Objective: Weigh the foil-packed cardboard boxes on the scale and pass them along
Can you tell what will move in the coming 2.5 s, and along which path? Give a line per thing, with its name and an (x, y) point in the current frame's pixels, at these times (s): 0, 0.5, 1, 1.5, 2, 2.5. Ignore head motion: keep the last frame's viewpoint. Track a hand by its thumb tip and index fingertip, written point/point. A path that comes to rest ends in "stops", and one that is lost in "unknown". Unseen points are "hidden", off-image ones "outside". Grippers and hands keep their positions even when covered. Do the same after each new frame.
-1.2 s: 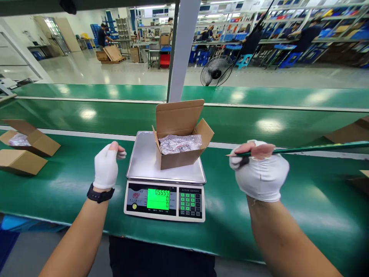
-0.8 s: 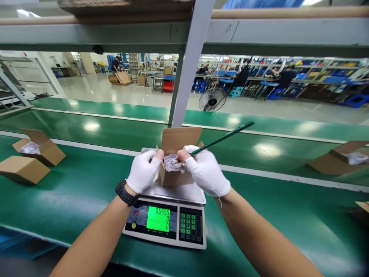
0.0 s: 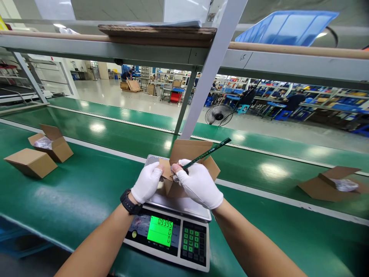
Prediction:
cardboard box with foil pack: (186, 172) (186, 173) (185, 177) (189, 181) stops
green pencil: (205, 155) (204, 154) (240, 188) (256, 188) (230, 212) (239, 174)
left hand: (164, 165)/(162, 174) (164, 165)/(164, 174) (170, 157)/(172, 153) (177, 177)/(179, 168) (183, 180)/(187, 168) (180, 187)/(187, 171)
right hand: (173, 164)/(177, 175) (175, 163)/(178, 175) (217, 164)/(213, 160) (209, 181)/(205, 175) (200, 184)/(196, 176) (200, 154)/(197, 164)

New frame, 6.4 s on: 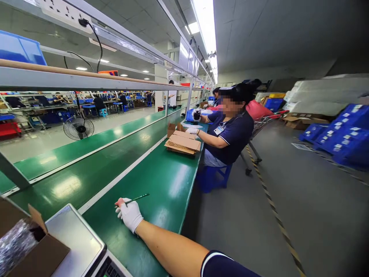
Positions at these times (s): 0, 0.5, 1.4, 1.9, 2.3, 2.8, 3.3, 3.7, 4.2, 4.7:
cardboard box with foil pack: (26, 248) (26, 248) (26, 248) (29, 248) (29, 246) (28, 249) (23, 253) (37, 249) (35, 264) (38, 264)
green pencil: (134, 200) (133, 195) (93, 196) outside outside outside outside (67, 208) (64, 232) (66, 226)
right hand: (117, 196)/(116, 205) (117, 197)/(117, 207) (60, 210)/(68, 217) outside outside outside outside (23, 221)/(32, 214) (20, 259)/(2, 254) outside

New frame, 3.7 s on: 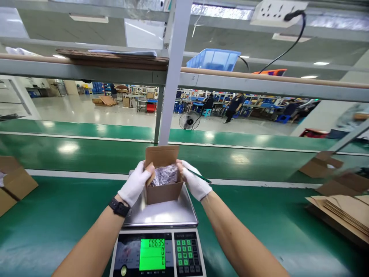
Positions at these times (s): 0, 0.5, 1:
cardboard box with foil pack: (163, 178) (163, 185) (164, 186)
green pencil: (196, 174) (197, 188) (200, 186)
left hand: (151, 166)/(151, 161) (158, 186)/(159, 175) (163, 190)/(164, 176)
right hand: (179, 163)/(178, 161) (178, 181)/(172, 171) (174, 174)/(170, 171)

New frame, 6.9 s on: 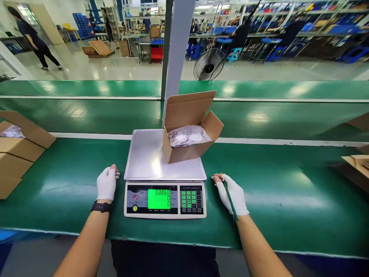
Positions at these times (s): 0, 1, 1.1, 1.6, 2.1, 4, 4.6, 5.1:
cardboard box with foil pack: (189, 135) (185, 128) (183, 131) (182, 135) (185, 134) (163, 140) (163, 144) (174, 145)
green pencil: (229, 198) (199, 177) (198, 176) (227, 111) (201, 112) (212, 140) (210, 158) (237, 136)
left hand: (116, 164)/(118, 171) (168, 129)/(159, 144) (159, 132)/(158, 145) (158, 137)/(162, 143) (158, 136)/(163, 142) (165, 125)/(164, 109) unknown
right hand: (215, 175)/(214, 176) (173, 157)/(172, 149) (173, 155)/(171, 147) (176, 129)/(178, 140) (167, 133)/(172, 143) (191, 128)/(194, 116) (189, 147)/(188, 135) (196, 126)/(196, 130)

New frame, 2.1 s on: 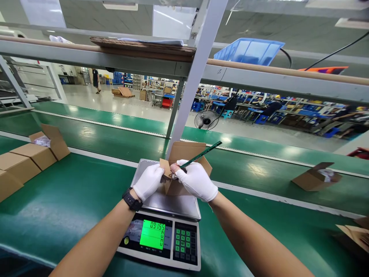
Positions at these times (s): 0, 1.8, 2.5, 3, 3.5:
cardboard box with foil pack: (184, 171) (165, 172) (165, 176) (175, 179) (175, 182)
green pencil: (198, 156) (206, 180) (204, 195) (224, 179) (194, 171)
left hand: (165, 167)/(167, 173) (171, 160)/(172, 148) unknown
right hand: (173, 166)/(175, 175) (191, 167)/(193, 158) (188, 181)/(188, 172) (194, 165)/(194, 169) (179, 156)/(177, 160)

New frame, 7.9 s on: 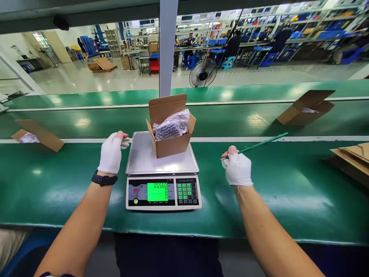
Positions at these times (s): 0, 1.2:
green pencil: (257, 145) (174, 108)
left hand: (121, 132)/(126, 136) (144, 131)/(151, 134)
right hand: (232, 146)/(224, 157) (150, 125)/(153, 135)

